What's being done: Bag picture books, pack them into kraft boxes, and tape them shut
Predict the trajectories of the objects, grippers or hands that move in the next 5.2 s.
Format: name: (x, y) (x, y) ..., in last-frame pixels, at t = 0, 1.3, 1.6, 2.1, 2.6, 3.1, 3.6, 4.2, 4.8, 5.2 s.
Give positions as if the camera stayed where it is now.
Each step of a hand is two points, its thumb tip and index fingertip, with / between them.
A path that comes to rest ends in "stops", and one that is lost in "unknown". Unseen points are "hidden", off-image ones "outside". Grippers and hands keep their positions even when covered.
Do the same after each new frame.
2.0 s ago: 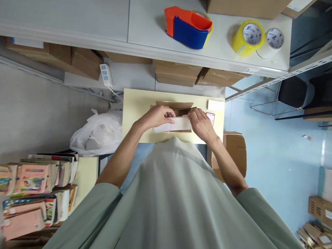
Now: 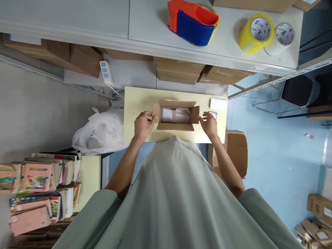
small kraft cardboard box: (176, 116) (175, 117) (176, 120) (176, 124) (176, 124) (176, 123) (175, 123) stops
orange and blue tape dispenser: (193, 23) (193, 23) (193, 23) (193, 23) (193, 23) (193, 23) (193, 23) (193, 23) (185, 37) (170, 106)
left hand: (155, 116)/(153, 114) (162, 120)/(162, 112) (161, 120)/(162, 116) (161, 123)/(159, 121) (161, 122)/(159, 122) (161, 121)/(160, 121) (159, 121)/(157, 120) (160, 99)/(160, 88) (141, 92)/(144, 80) (130, 120)/(130, 110)
right hand: (198, 114)/(201, 112) (191, 120)/(190, 111) (191, 121)/(191, 119) (191, 121)/(194, 123) (190, 123)/(192, 124) (190, 123)/(192, 124) (189, 122)/(190, 123) (193, 77)/(194, 72) (179, 52)/(192, 42) (169, 120)/(174, 104)

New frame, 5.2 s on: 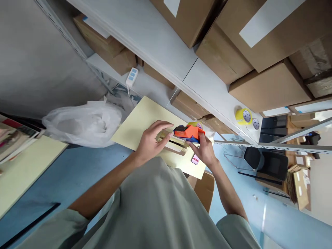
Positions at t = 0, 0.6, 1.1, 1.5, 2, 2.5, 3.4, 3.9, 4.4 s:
small kraft cardboard box: (174, 143) (174, 143) (174, 143) (174, 143) (174, 143) (171, 142) (166, 141) (173, 144) (173, 145)
orange and blue tape dispenser: (189, 133) (182, 140) (173, 148) (167, 154) (181, 148) (167, 138) (166, 142) (179, 148) (185, 150)
left hand: (172, 132)/(175, 126) (168, 143)/(170, 138) (159, 149)/(163, 146) (156, 146)/(157, 149) (153, 136)/(152, 140) unknown
right hand: (187, 142)/(193, 133) (179, 151)/(184, 140) (173, 157)/(176, 146) (168, 160)/(172, 152) (176, 146)/(188, 153) (163, 137)/(176, 143) (163, 141)/(174, 146) (176, 147)/(186, 152) (182, 150)/(188, 151)

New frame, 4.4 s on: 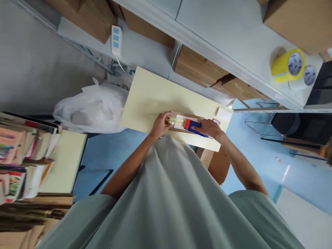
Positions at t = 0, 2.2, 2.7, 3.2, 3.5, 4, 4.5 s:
small kraft cardboard box: (182, 122) (186, 123) (182, 115) (175, 109) stops
orange and blue tape dispenser: (195, 127) (210, 122) (207, 128) (196, 134) (190, 137) (196, 142) (198, 144)
left hand: (171, 125)/(172, 116) (173, 119)/(170, 119) (166, 117)/(164, 114) (156, 118)/(154, 119) (158, 120)/(158, 115) (186, 143)/(188, 140) (193, 148)/(193, 143)
right hand: (192, 127)/(199, 127) (211, 121)/(206, 127) (212, 126)/(205, 131) unknown

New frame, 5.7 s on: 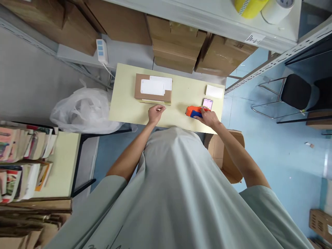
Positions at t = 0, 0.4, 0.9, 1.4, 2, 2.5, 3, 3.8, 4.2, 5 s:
small kraft cardboard box: (154, 89) (154, 89) (154, 89) (153, 82) (169, 80) (169, 83) (176, 85) (159, 96) (160, 100) (158, 102)
orange and blue tape dispenser: (196, 112) (192, 110) (190, 110) (189, 110) (185, 115) (196, 115) (197, 97) (165, 115) (186, 116) (172, 121)
left hand: (165, 107)/(164, 108) (162, 103)/(162, 105) (158, 101)/(155, 103) (162, 90)/(163, 95) (168, 95)/(164, 97) (170, 97)/(167, 99) (172, 99)/(167, 96) (169, 100)/(152, 87) (169, 109)/(155, 91) (166, 118)/(168, 104)
right hand: (194, 116)/(201, 109) (190, 112)/(197, 108) (187, 112)/(193, 109) (186, 113)/(190, 110) (184, 118)/(187, 114) (195, 119)/(198, 115) (198, 101)/(199, 97) (169, 121)/(166, 119) (190, 120)/(187, 118) (176, 125)/(172, 125)

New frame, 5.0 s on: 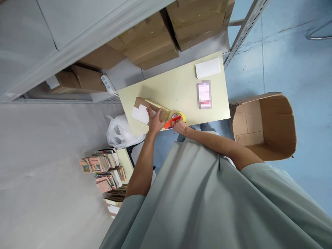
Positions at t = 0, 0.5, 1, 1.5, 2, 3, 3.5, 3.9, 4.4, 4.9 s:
small kraft cardboard box: (150, 113) (152, 112) (151, 112) (150, 112) (119, 121) (150, 113) (147, 107) (150, 108) (152, 106) (159, 99)
orange and blue tape dispenser: (174, 121) (195, 106) (178, 99) (171, 96) (112, 30) outside stops
left hand: (166, 122)/(162, 108) (165, 122)/(163, 108) (165, 124)/(164, 109) (170, 124)/(171, 113) (98, 66)/(72, 36) (143, 93)/(144, 91) (132, 94)/(139, 98) (140, 109)/(144, 112) (146, 106)/(149, 109) (152, 111)/(152, 107)
right hand: (176, 125)/(175, 125) (198, 111)/(196, 107) (181, 103)/(179, 100) (166, 102)/(171, 99) (92, 48)/(108, 39) (173, 111)/(175, 114) (169, 113)/(168, 110) (165, 102)/(168, 109) (161, 103)/(170, 112) (169, 109)/(174, 100)

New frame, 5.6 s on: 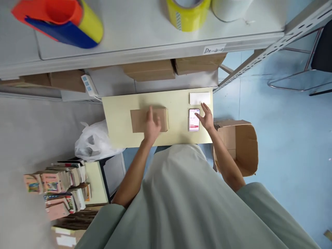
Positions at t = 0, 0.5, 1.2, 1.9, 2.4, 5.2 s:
white shipping label: (199, 98) (199, 98) (199, 98) (199, 99) (198, 99) (184, 99)
left hand: (158, 118)/(151, 106) (190, 106)/(191, 102) (191, 103)/(191, 100) (191, 101)/(191, 101) (189, 101)/(189, 101) (179, 92)/(176, 95)
right hand: (195, 113)/(200, 103) (199, 107)/(203, 99) (199, 107)/(202, 99) (198, 107)/(201, 99) (203, 104)/(205, 98) (193, 92)/(192, 100)

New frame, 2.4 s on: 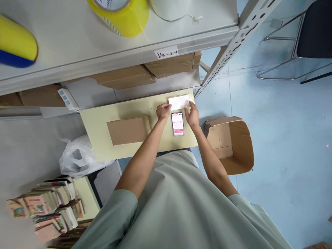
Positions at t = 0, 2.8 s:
white shipping label: (179, 102) (163, 105)
left hand: (171, 105)/(171, 106) (157, 98)/(155, 101)
right hand: (185, 107)/(188, 100) (173, 95)/(173, 104)

